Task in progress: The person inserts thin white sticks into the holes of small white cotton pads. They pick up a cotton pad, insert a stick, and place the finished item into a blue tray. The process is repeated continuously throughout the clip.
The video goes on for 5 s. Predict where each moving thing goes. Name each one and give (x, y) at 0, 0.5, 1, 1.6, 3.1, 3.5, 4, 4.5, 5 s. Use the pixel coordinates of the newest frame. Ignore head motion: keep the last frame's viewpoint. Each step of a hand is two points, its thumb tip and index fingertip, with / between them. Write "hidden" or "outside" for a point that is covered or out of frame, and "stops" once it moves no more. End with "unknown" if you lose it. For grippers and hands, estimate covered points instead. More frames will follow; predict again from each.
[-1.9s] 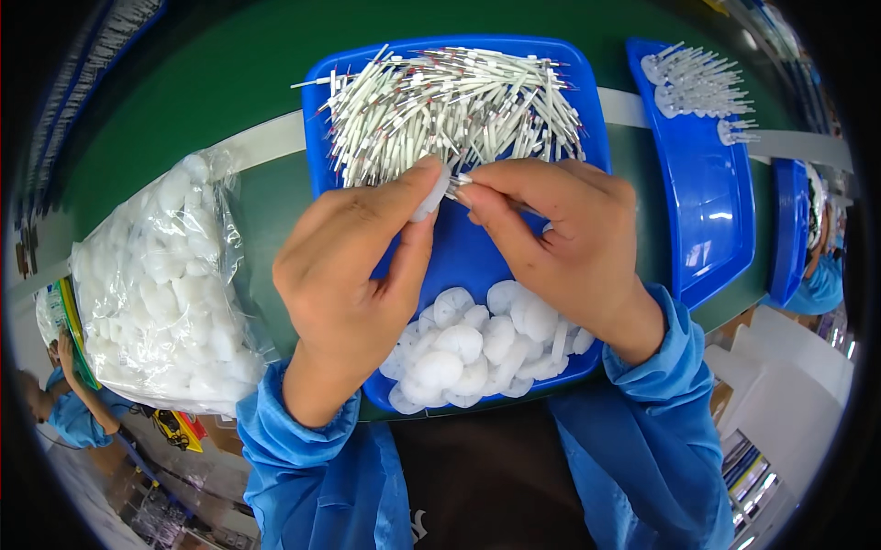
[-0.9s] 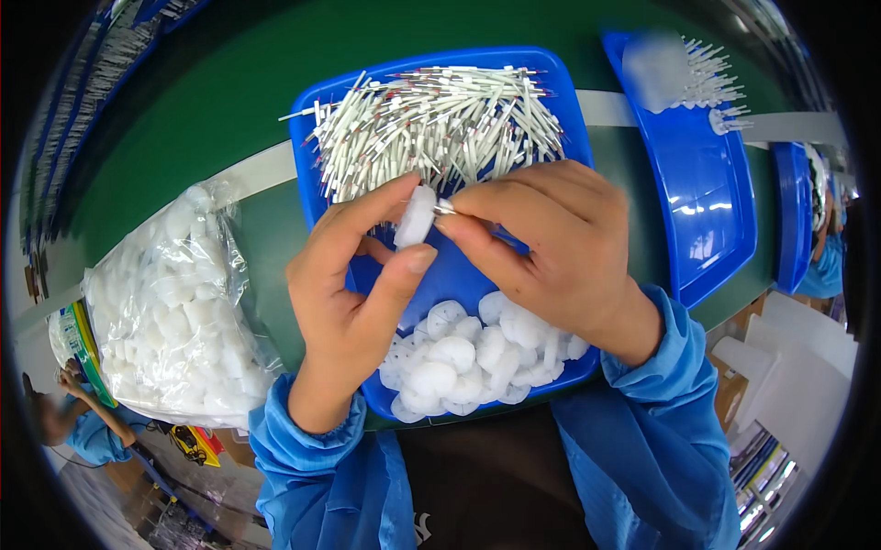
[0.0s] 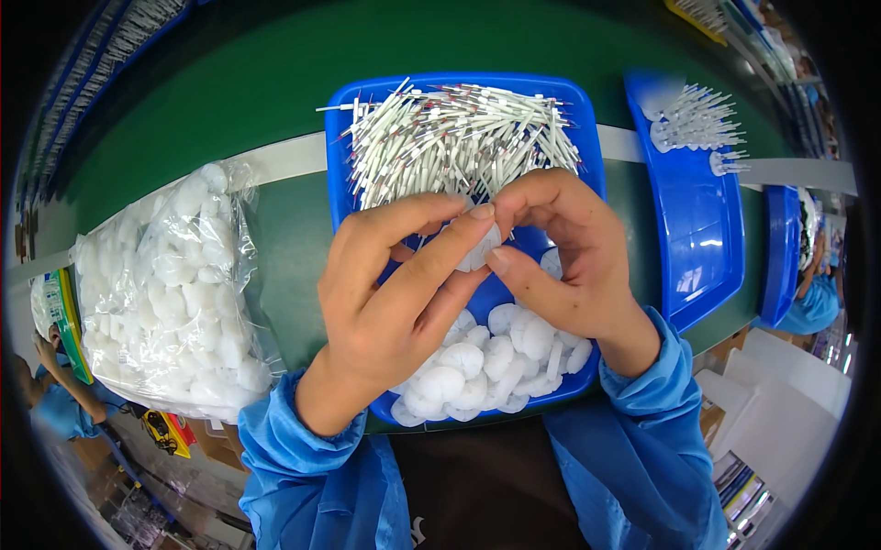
white round perforated pad: (476, 245) (490, 264) (422, 217) (431, 215) (452, 237) (466, 253) (484, 266) (453, 268) (427, 225)
thin white stick: hidden hidden (458, 268) (478, 263) hidden hidden hidden hidden (460, 281)
thin white stick: hidden hidden (559, 222) (493, 236) (497, 230) hidden hidden hidden (473, 269)
left hand: (464, 267)/(483, 215) (483, 297)/(508, 242) (424, 230)/(429, 178) (433, 235)/(430, 189) (459, 268)/(441, 203) (464, 274)/(464, 218) (472, 287)/(480, 231) (471, 311)/(478, 244) (422, 232)/(438, 179)
right hand: (487, 260)/(493, 206) (521, 233)/(528, 220) (531, 235)/(533, 222) (496, 251)/(495, 230) (492, 242)/(492, 207) (493, 266)/(485, 216) (502, 255)/(506, 227) (556, 253)/(558, 223) (550, 215)/(545, 209)

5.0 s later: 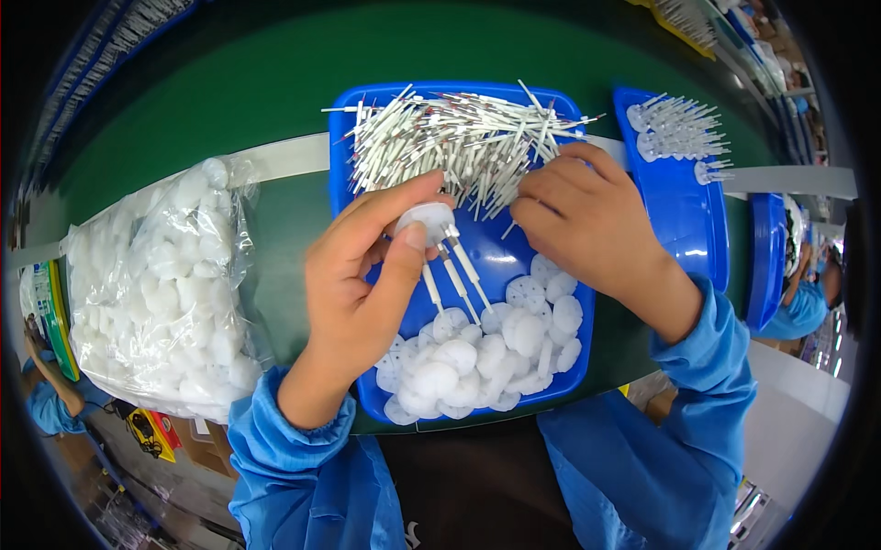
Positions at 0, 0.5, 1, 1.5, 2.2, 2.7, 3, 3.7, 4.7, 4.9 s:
white round perforated pad: (424, 224) (442, 224) (427, 212) (449, 228) (453, 244) (467, 253) (471, 259) (475, 262) (425, 241) (425, 234)
thin white stick: (431, 286) (451, 286) (440, 275) (464, 281) hidden hidden hidden hidden (431, 301) (417, 304)
thin white stick: (454, 278) (467, 278) (456, 268) (471, 277) hidden hidden hidden hidden (449, 284) (439, 296)
thin white stick: (467, 267) (484, 271) (474, 254) hidden hidden hidden hidden hidden (460, 282) (450, 291)
thin white stick: hidden (510, 241) (489, 236) (482, 234) (504, 246) hidden hidden hidden (436, 296) (423, 299)
left hand: (419, 231)/(436, 181) (433, 241)/(444, 194) (410, 234)/(419, 189) (432, 253)/(446, 205) (464, 281)/(449, 211) (461, 283)/(472, 216) (463, 286)/(478, 226) (461, 284)/(477, 228) (425, 263)/(437, 214) (413, 242)/(435, 199)
right hand: (538, 219)/(534, 214) (510, 253)/(520, 230) (500, 256)/(486, 226) (479, 251)/(487, 233) (484, 254)/(488, 215) (492, 260)/(488, 220) (484, 269)/(484, 227) (489, 282)/(487, 226) (535, 276)/(514, 260) (521, 246)/(505, 231)

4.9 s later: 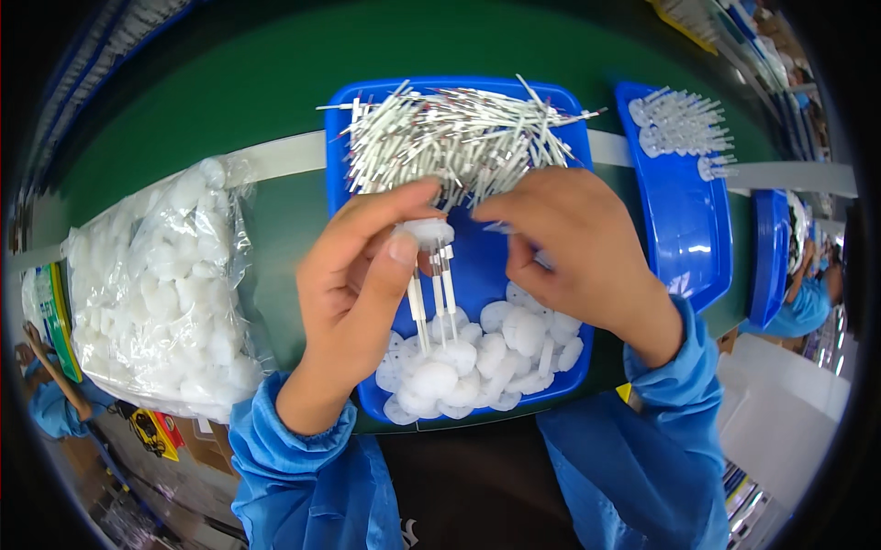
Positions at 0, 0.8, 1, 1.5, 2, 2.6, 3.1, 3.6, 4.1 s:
white round perforated pad: (424, 232) (427, 216) (433, 219) (448, 228) (455, 235) (450, 255) (463, 266) (471, 273) (474, 279)
thin white stick: (416, 304) (442, 277) (449, 279) (462, 283) (478, 286) hidden hidden hidden hidden
thin white stick: (438, 296) (455, 271) (464, 275) (478, 277) (494, 277) hidden hidden hidden hidden
thin white stick: (449, 290) (474, 252) (477, 254) hidden hidden hidden hidden hidden hidden
thin white stick: (421, 298) (450, 266) (458, 269) (472, 271) (489, 272) hidden hidden hidden hidden
thin white stick: (501, 228) (487, 244) (485, 238) (477, 228) (478, 230) hidden hidden hidden hidden
left hand: (412, 241)/(434, 196) (412, 245)/(421, 197) (417, 249)/(430, 200) (427, 257)/(444, 212) (449, 275)/(445, 215) (457, 286)/(457, 228) (459, 286)/(472, 236) (452, 289)/(471, 220) (439, 290)/(460, 262)
right hand: (523, 244)/(507, 229) (492, 258)/(485, 232) (486, 256)/(482, 228) (480, 246)/(495, 230) (482, 253)/(490, 232) (478, 265)/(474, 217) (481, 283)/(484, 227) (492, 276)/(491, 255) (507, 281)/(503, 266)

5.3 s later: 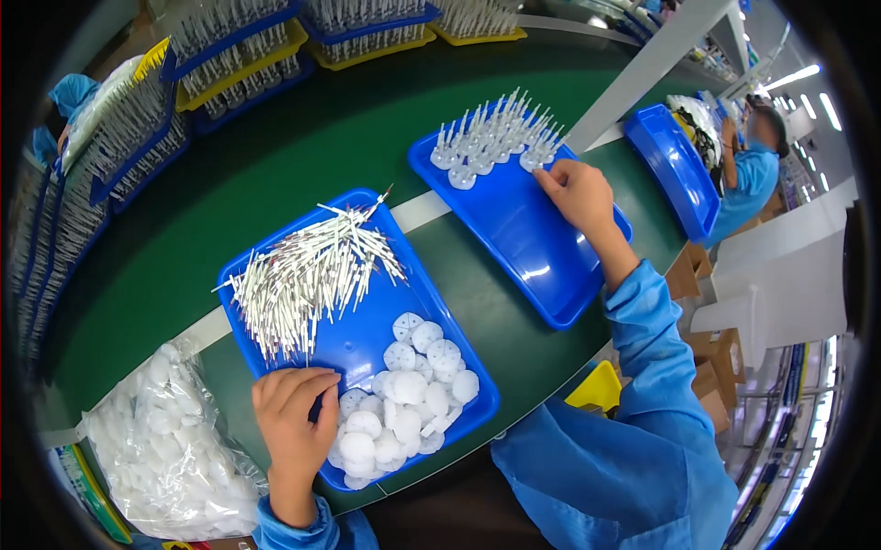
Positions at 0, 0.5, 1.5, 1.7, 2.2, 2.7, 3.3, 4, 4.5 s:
white round perforated pad: hidden hidden hidden hidden hidden (329, 326) (298, 317) (314, 316) (317, 317)
thin white stick: hidden hidden hidden hidden (347, 231) (377, 287) (342, 316) (338, 304) (356, 310)
left hand: (330, 391)/(333, 384) (327, 385)/(329, 379) (367, 361)/(367, 337) (368, 342)/(366, 314) (377, 383)/(377, 359) (320, 346)/(311, 331) (309, 331)/(280, 300) (317, 332)/(308, 296) (335, 337)/(306, 297)
right hand: (540, 179)/(551, 177) (415, 233)/(425, 225) (400, 299)/(401, 289) (398, 279)/(399, 273) (351, 226)/(340, 223) (379, 293)/(382, 272) (346, 326)/(328, 306) (337, 317)/(340, 308) (345, 328)/(337, 306)

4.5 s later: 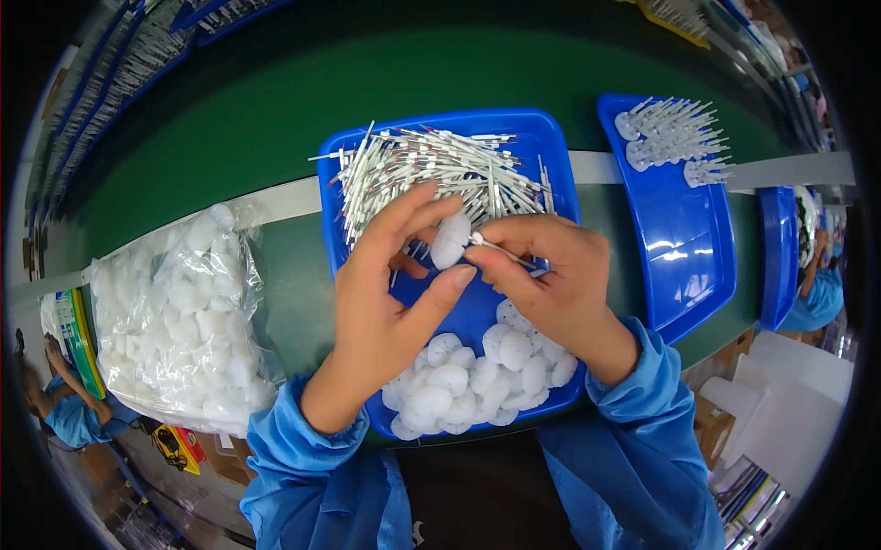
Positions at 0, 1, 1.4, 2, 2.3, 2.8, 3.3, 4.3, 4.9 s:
white round perforated pad: (450, 241) (468, 261) (411, 255) (425, 239) (441, 252) (445, 252) (434, 242) (448, 255) (448, 262)
thin white stick: (501, 250) (474, 269) (460, 279) (454, 285) (473, 294) (474, 300) (474, 277) (474, 266) hidden
thin white stick: hidden hidden hidden (519, 211) (455, 271) (508, 271) (480, 253) (473, 243) hidden
left hand: (463, 272)/(450, 213) (468, 283)/(469, 238) (438, 282)/(435, 226) (429, 250)/(430, 208) (440, 265)/(449, 220) (448, 265)/(450, 224) (436, 258)/(442, 217) (439, 275)/(445, 232) (462, 287)/(453, 231)
right hand: (475, 264)/(481, 237) (489, 255)/(486, 230) (521, 263)/(528, 246) (519, 204)/(520, 202) (489, 274)/(496, 253) (499, 278)/(496, 261) (487, 267)/(490, 249) (476, 257)/(484, 248) (485, 271)/(481, 235)

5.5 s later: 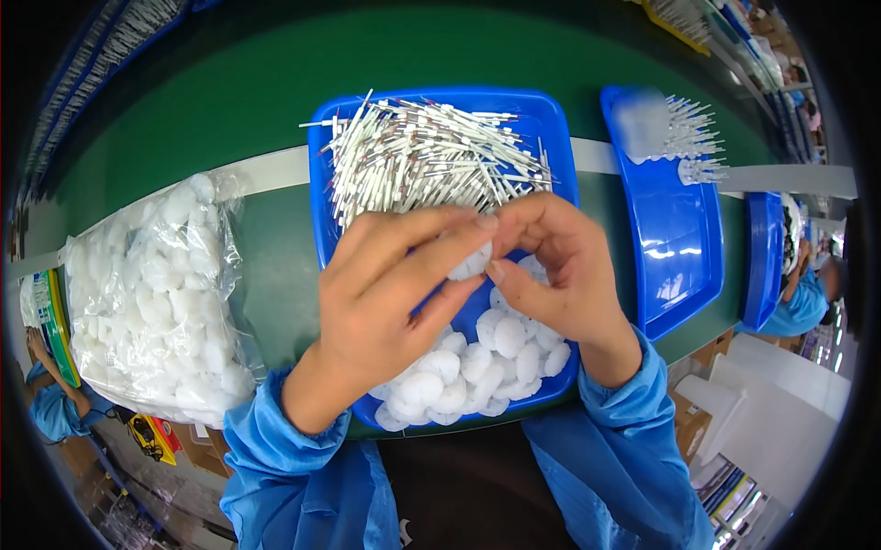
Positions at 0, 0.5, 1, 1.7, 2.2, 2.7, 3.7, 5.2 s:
white round perforated pad: (469, 257) (483, 278) (417, 291) (390, 251) (396, 243) (427, 212) (417, 219) (462, 253)
thin white stick: hidden hidden hidden (411, 306) (415, 298) (448, 267) (434, 264) hidden
thin white stick: hidden hidden hidden (428, 296) (434, 286) (468, 257) (450, 248) hidden
thin white stick: hidden hidden hidden hidden (485, 234) (476, 221) (461, 229) hidden
left hand: (462, 281)/(478, 230) (467, 293)/(489, 237) (433, 314)/(436, 271) (395, 265)/(404, 216) (398, 256)/(406, 214) (420, 227)/(432, 182) (407, 244)/(424, 193) (452, 278)/(469, 218)
right hand: (487, 273)/(489, 233) (492, 285)/(496, 256) (509, 282)/(511, 250) (515, 231)/(504, 216) (508, 231)/(505, 225) (500, 239)/(507, 220) (469, 251)/(464, 229) (478, 251)/(482, 222)

